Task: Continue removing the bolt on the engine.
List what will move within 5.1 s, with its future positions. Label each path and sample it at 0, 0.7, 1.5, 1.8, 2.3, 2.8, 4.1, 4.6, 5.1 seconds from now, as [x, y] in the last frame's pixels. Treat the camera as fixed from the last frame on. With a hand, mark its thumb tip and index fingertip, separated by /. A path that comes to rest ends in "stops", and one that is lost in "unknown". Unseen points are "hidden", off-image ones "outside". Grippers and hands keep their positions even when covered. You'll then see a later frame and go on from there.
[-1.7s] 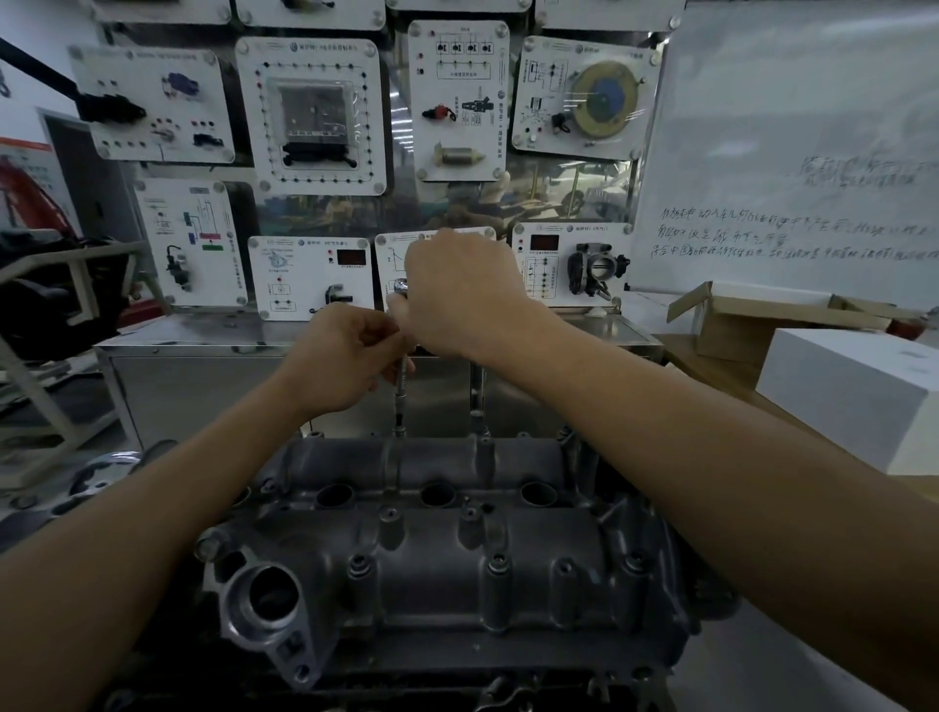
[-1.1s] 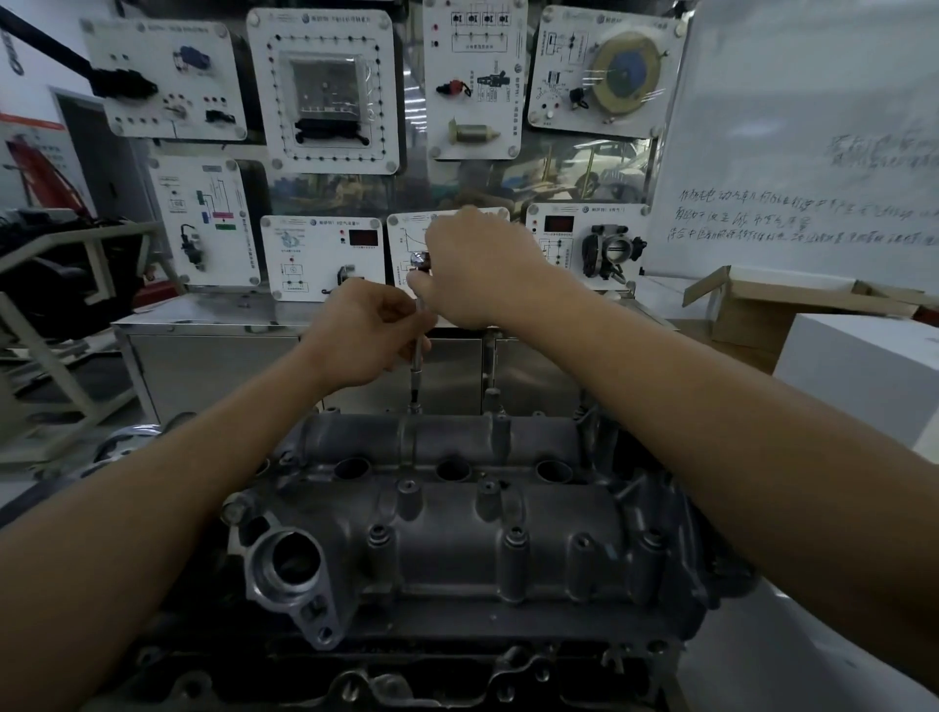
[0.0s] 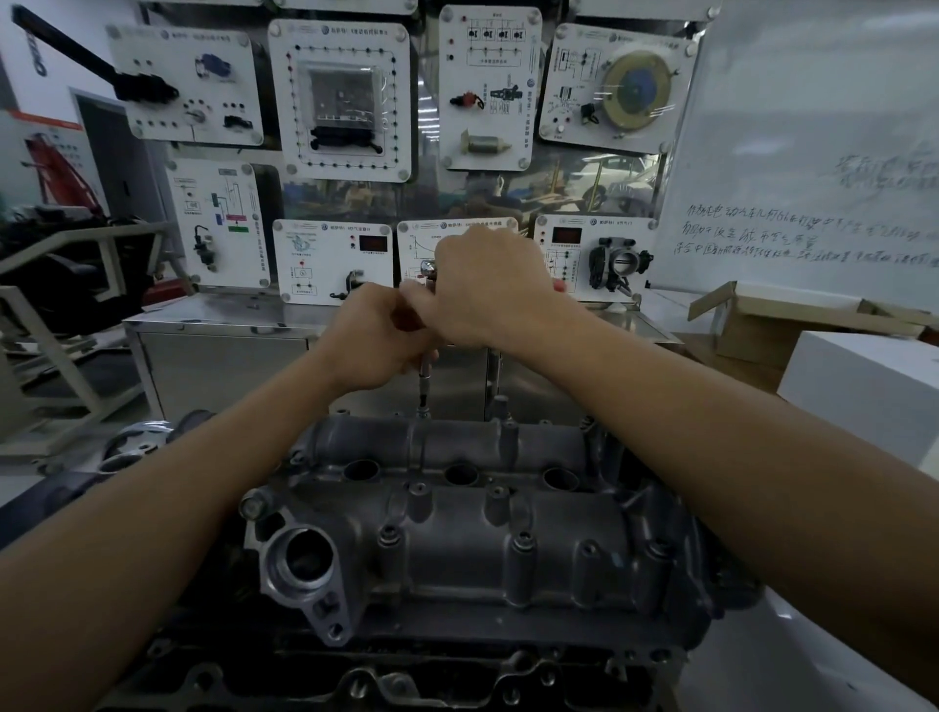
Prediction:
left hand: [438, 332]/[432, 343] [444, 322]/[425, 337] [434, 323]/[420, 333] [433, 317]/[447, 323] [442, 325]/[433, 325] [428, 320]/[434, 330] [431, 317]/[444, 324] [437, 322]/[431, 321] [425, 324]/[434, 327]
right hand: [404, 271]/[448, 269] [406, 245]/[457, 254] [400, 251]/[451, 260] [397, 282]/[414, 285] [405, 255]/[456, 262] [394, 272]/[415, 280] [396, 289]/[401, 256] [406, 256]/[460, 269] [407, 294]/[408, 258]

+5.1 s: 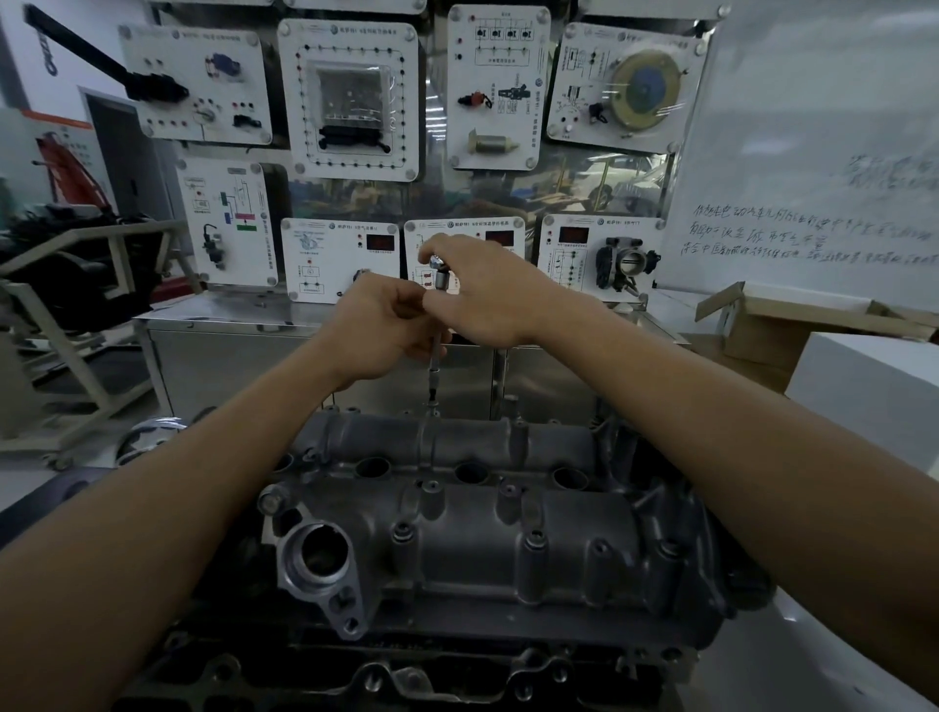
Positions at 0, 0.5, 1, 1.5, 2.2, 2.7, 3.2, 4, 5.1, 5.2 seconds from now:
left hand: [436, 323]/[445, 326] [432, 330]/[443, 333] [445, 315]/[434, 324] [442, 313]/[447, 329] [432, 320]/[433, 329] [449, 309]/[434, 321] [435, 317]/[447, 328] [435, 316]/[440, 330] [442, 309]/[453, 325] [440, 309]/[452, 325]
right hand: [419, 294]/[419, 258] [407, 306]/[423, 247] [419, 242]/[476, 267] [424, 293]/[423, 238] [405, 297]/[425, 254] [417, 230]/[476, 265] [412, 287]/[434, 241] [404, 296]/[422, 245] [409, 284]/[422, 251] [409, 284]/[422, 256]

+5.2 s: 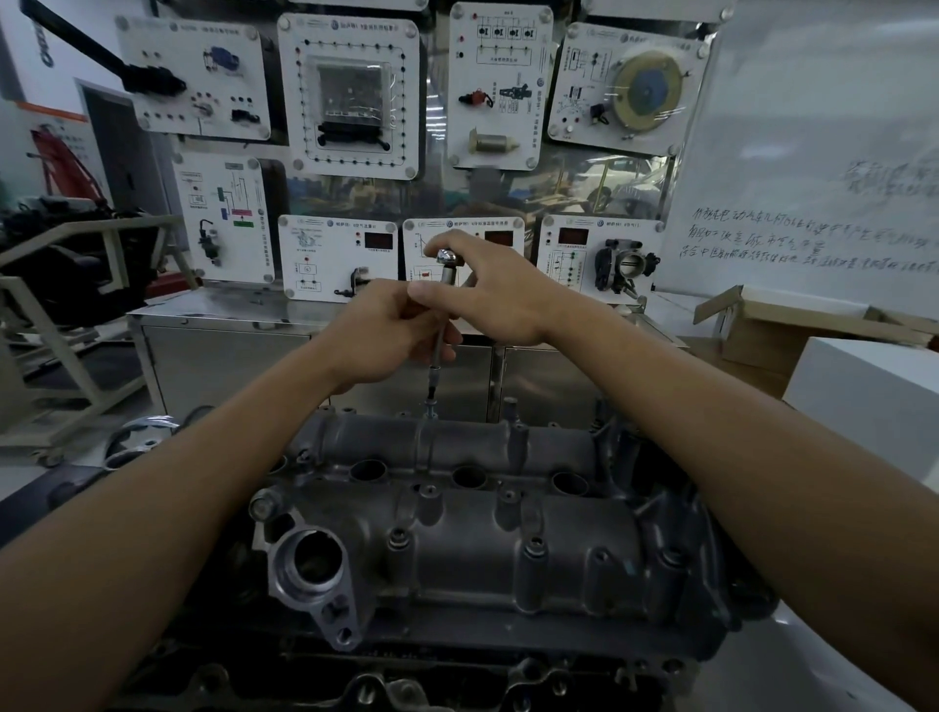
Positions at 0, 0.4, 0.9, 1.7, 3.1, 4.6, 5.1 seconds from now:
left hand: [439, 309]/[451, 325] [443, 313]/[436, 318] [439, 312]/[443, 325] [438, 319]/[446, 327] [442, 321]/[453, 328] [445, 316]/[442, 318] [451, 323]/[443, 328]
right hand: [408, 283]/[421, 255] [410, 243]/[476, 269] [405, 262]/[436, 272] [405, 284]/[423, 236] [411, 299]/[441, 248] [419, 252]/[467, 269] [418, 237]/[486, 270]

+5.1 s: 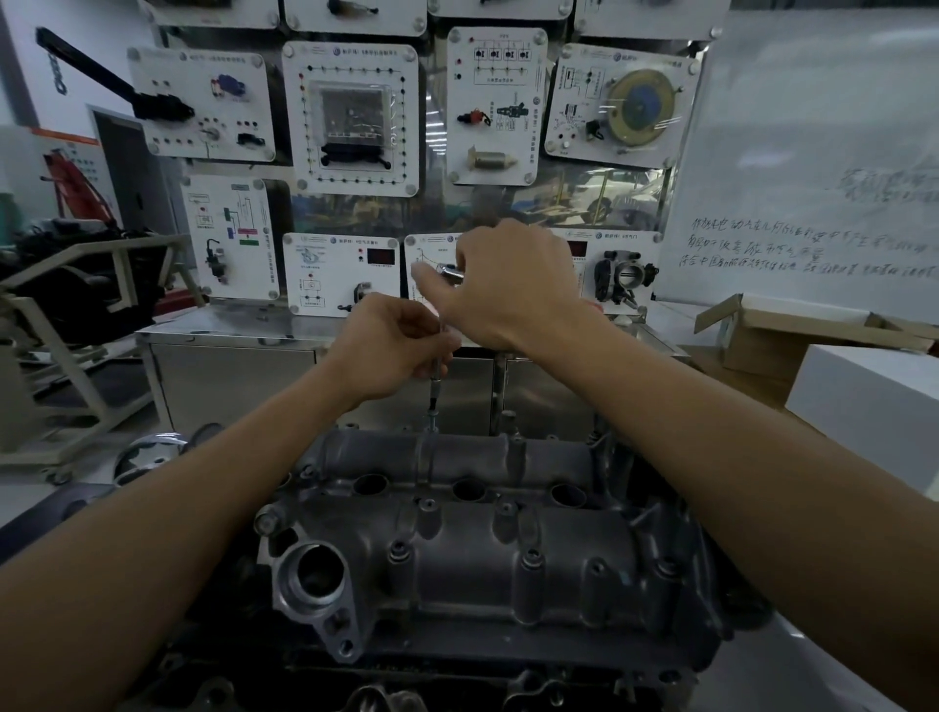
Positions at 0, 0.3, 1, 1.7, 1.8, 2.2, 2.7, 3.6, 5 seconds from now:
left hand: [449, 339]/[442, 344] [440, 341]/[447, 350] [443, 344]/[446, 351] [443, 330]/[452, 338] [439, 330]/[446, 343] [451, 328]/[446, 343] [439, 310]/[454, 335] [444, 320]/[450, 342] [449, 269]/[427, 304]
right hand: [416, 258]/[481, 288] [411, 317]/[433, 265] [414, 331]/[426, 257] [463, 288]/[452, 293] [450, 294]/[436, 295] [479, 284]/[515, 274] [463, 281]/[464, 299] [516, 295]/[486, 294] [499, 280]/[479, 303]

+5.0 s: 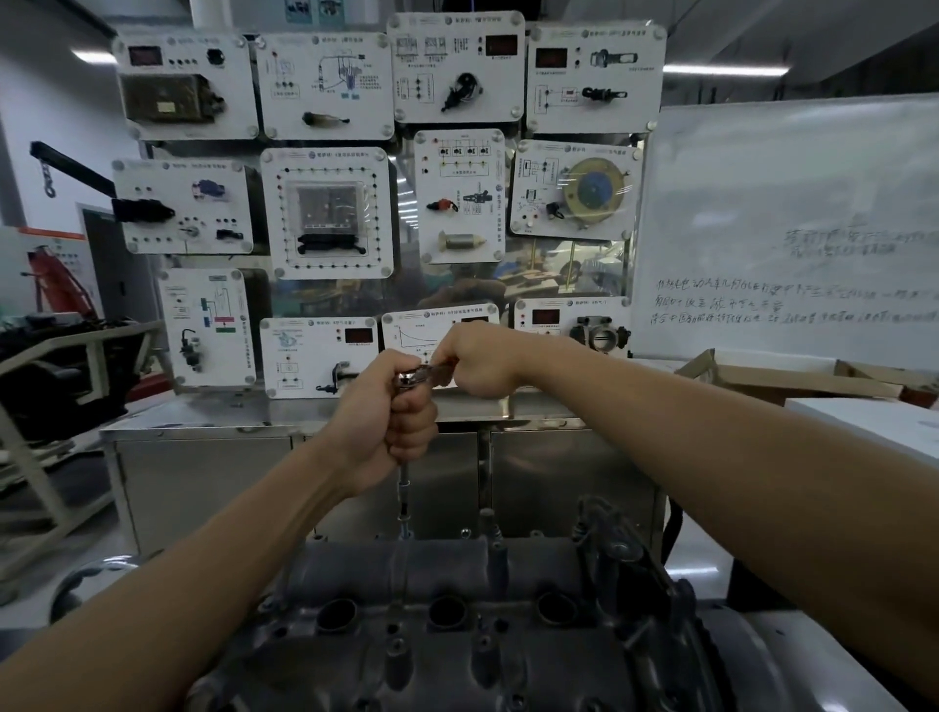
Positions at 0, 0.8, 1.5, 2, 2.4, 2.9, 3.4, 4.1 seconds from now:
red-handled ratchet wrench with extension and socket: [406, 380] [416, 378] [418, 382] [415, 378] [408, 382] [405, 375] [373, 364] [278, 309]
left hand: [417, 365]/[394, 405] [423, 358]/[397, 404] [421, 364]/[400, 405] [423, 365]/[400, 399] [417, 368]/[393, 406] [405, 362]/[407, 397] [358, 339]/[395, 372] [243, 289]/[298, 326]
right hand: [470, 369]/[450, 396] [483, 383]/[479, 392] [472, 412]/[477, 420] [474, 410]/[492, 403] [471, 394]/[475, 398] [421, 406]/[462, 409] [387, 534]/[435, 535] [392, 491]/[409, 499]

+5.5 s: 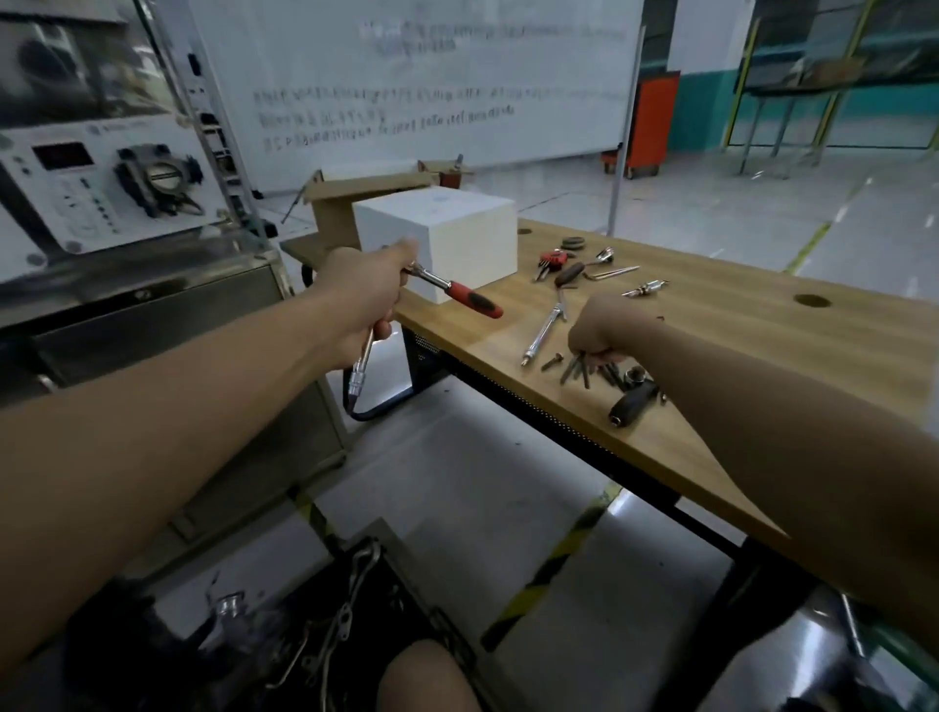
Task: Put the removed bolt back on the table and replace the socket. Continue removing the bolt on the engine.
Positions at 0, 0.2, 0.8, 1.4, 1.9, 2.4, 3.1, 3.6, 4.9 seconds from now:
red-handled ratchet wrench with extension and socket: [411, 270] [362, 258] outside outside outside outside outside outside outside
left hand: [416, 238]/[413, 274] [365, 225]/[363, 265] outside outside outside outside outside outside outside
right hand: [593, 343]/[591, 353] [592, 347]/[592, 357] [171, 189]/[202, 160] outside outside outside outside outside outside

